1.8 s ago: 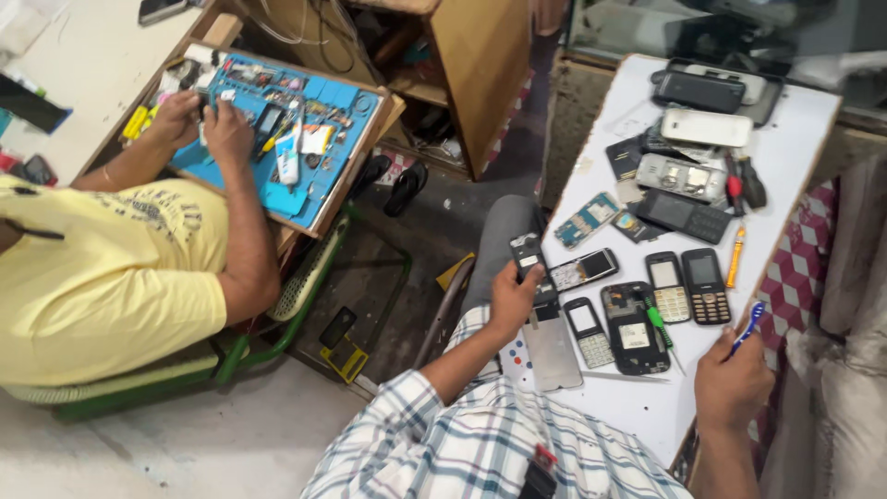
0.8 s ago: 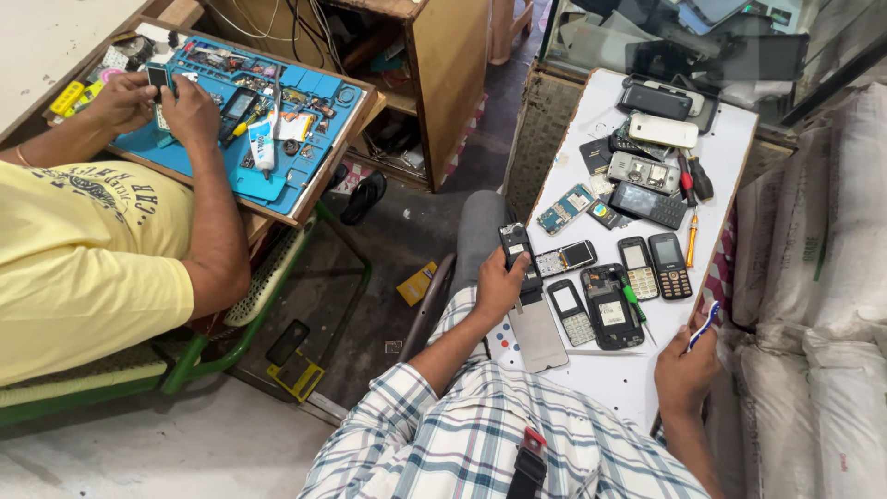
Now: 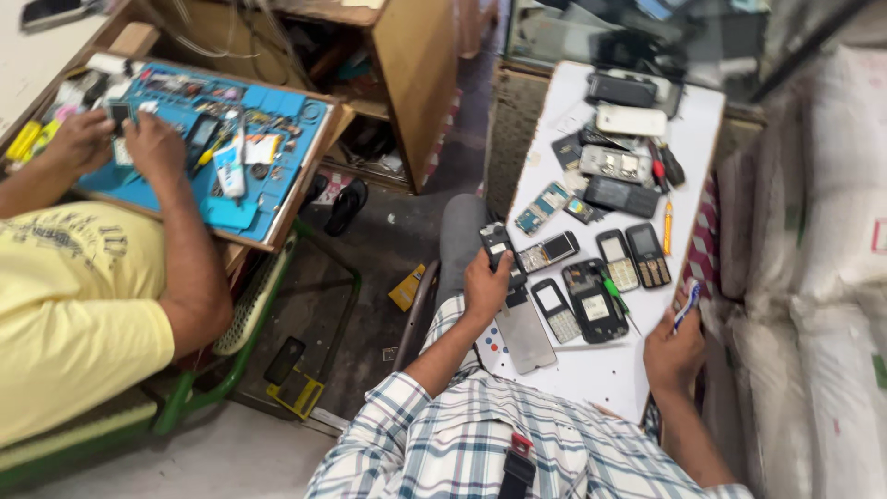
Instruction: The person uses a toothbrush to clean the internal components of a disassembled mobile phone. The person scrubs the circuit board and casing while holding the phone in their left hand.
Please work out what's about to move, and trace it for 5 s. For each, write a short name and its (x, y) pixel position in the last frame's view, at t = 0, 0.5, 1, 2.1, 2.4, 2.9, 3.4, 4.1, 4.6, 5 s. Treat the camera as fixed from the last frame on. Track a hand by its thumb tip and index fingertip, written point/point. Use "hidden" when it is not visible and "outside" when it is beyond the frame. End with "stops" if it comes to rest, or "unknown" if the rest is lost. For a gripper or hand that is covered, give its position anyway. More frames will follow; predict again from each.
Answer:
blue and white toothbrush: (685, 309) (687, 306) (687, 296) (689, 298) (690, 300) (693, 299) (688, 266) (695, 286) (723, 306) (591, 310)
black disassembled phone body: (500, 255) (501, 251) (498, 250) (506, 253) (514, 258) (516, 260) (482, 235) (496, 258) (501, 252) (566, 318)
left hand: (510, 252)/(502, 252) (511, 251)/(503, 251) (509, 247)/(501, 252) (513, 252)/(503, 249) (522, 259)/(502, 240) (522, 256)/(508, 243) (480, 227)/(491, 222) (488, 250)/(508, 239) (503, 251)/(513, 237) (567, 312)/(587, 282)
right hand: (670, 312)/(680, 295) (672, 311)/(683, 290) (670, 300)/(682, 284) (673, 302)/(683, 286) (675, 303)/(683, 287) (677, 304)/(685, 283) (669, 272)/(681, 250) (675, 292)/(683, 281) (706, 302)/(718, 291) (590, 332)/(610, 290)

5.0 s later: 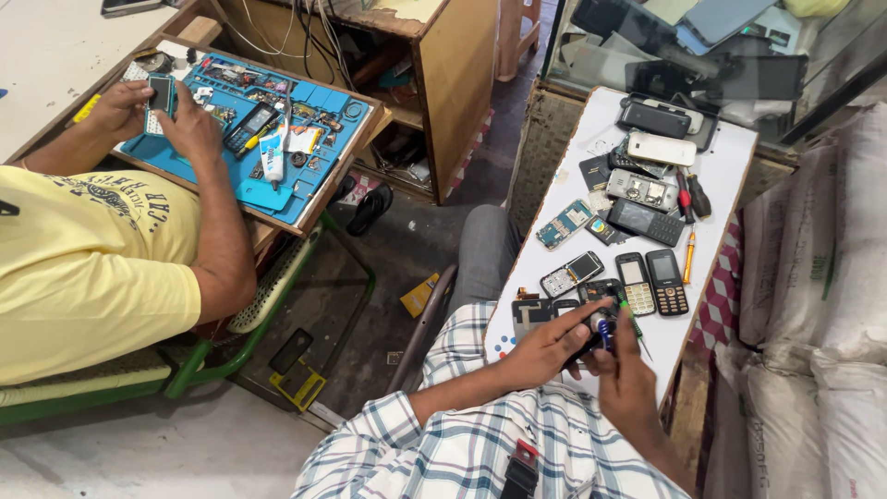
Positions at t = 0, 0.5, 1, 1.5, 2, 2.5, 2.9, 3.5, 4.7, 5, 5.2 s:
blue and white toothbrush: (607, 331) (612, 335) (610, 350) (622, 345) (629, 341) (630, 342) (610, 349) (629, 343) stops
black disassembled phone body: (582, 335) (579, 339) (582, 343) (594, 351) (597, 352) (599, 353) (586, 343) (602, 356) (599, 342) (602, 352) (600, 355)
left hand: (584, 329)/(605, 302) (579, 338)/(600, 309) (588, 366)/(602, 317) (594, 379)/(610, 325) (595, 382)/(608, 321) (595, 384)/(609, 322) (592, 372)/(602, 314) (599, 387)/(614, 334) (596, 364)/(604, 308) (598, 376)/(608, 318) (600, 381)/(613, 324)
right hand: (604, 353)/(628, 313) (604, 352)/(620, 316) (601, 365)/(613, 332) (613, 363)/(630, 326) (616, 359)/(635, 323) (625, 357)/(639, 322) (604, 368)/(615, 335) (616, 362)/(637, 324) stops

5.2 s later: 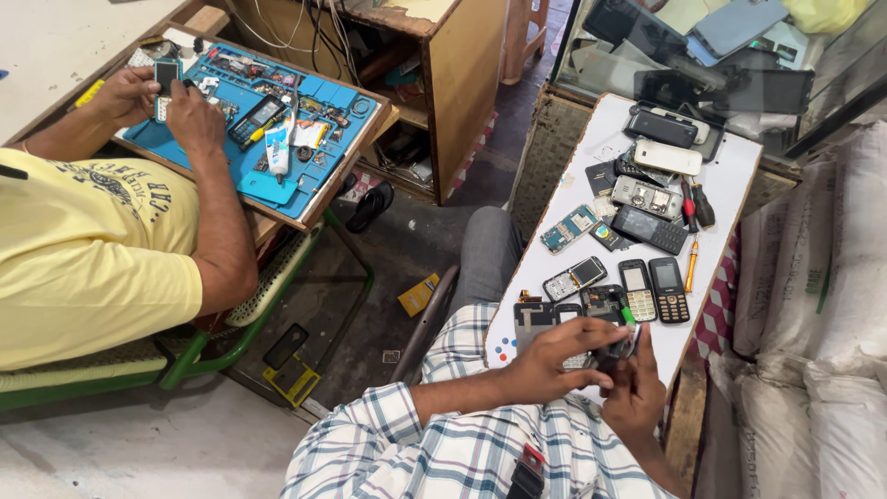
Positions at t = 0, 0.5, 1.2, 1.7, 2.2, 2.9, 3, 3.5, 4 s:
blue and white toothbrush: (635, 342) (628, 344) (615, 345) (612, 343) (606, 348) (626, 339) stops
black disassembled phone body: (608, 355) (602, 357) (594, 349) (593, 345) (586, 345) (599, 354) stops
left hand: (607, 380)/(622, 324) (604, 375)/(614, 317) (600, 366)/(612, 312) (600, 367)/(611, 313) (600, 361)/(611, 308) (604, 375)/(616, 317) (603, 369)/(612, 311) stops
right hand: (618, 362)/(644, 327) (616, 362)/(640, 327) (605, 365)/(620, 331) (604, 364)/(622, 329) (601, 366)/(614, 332) (616, 357)/(635, 323) (607, 365)/(626, 328) (611, 358)/(630, 324) (612, 357)/(631, 322)

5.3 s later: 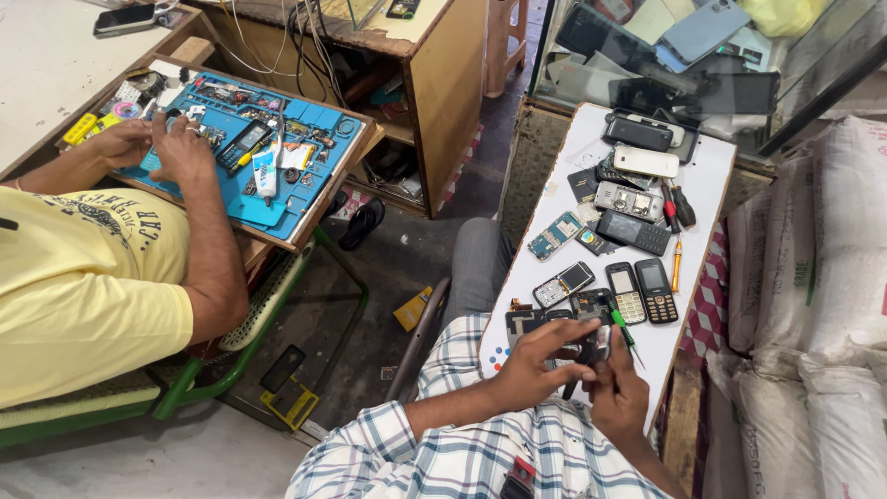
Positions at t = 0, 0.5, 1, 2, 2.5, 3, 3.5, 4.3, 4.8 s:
right hand: (600, 366)/(615, 329) (590, 371)/(603, 334) (595, 368)/(613, 330) (590, 369)/(602, 333) (585, 369)/(595, 332) (602, 359)/(620, 322) (601, 362)/(619, 325) (607, 358)/(625, 320) (592, 368)/(603, 333)

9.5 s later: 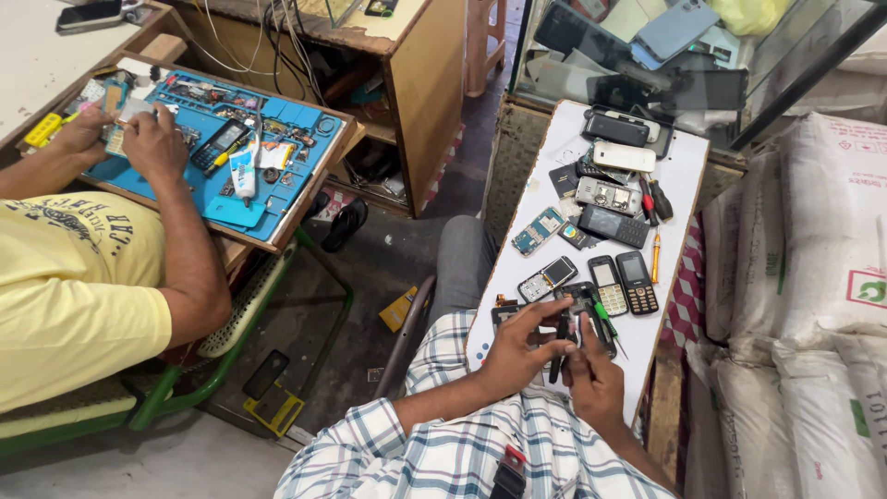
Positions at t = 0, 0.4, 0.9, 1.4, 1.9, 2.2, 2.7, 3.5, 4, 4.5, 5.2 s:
black disassembled phone body: (559, 344) (567, 344) (570, 343) (571, 349) (565, 348) (563, 342) (550, 319) (559, 323) (562, 322) (553, 315) (552, 318)
left hand: (575, 352)/(573, 303) (577, 358)/(576, 307) (577, 357)/(578, 306) (578, 361)/(580, 310) (574, 355)/(576, 307) (572, 349)/(575, 300) (558, 330)/(551, 281) (564, 338)/(564, 288) (566, 340)/(561, 289) (561, 341)/(559, 280) (560, 347)/(562, 295)
right hand: (574, 351)/(584, 315) (582, 355)/(597, 315) (583, 355)/(598, 316) (586, 351)/(598, 314) (583, 352)/(594, 317) (580, 357)/(587, 322) (566, 359)/(566, 322) (565, 364)/(568, 328) (576, 355)/(582, 319) (567, 363)/(569, 329) (566, 364)/(568, 327)

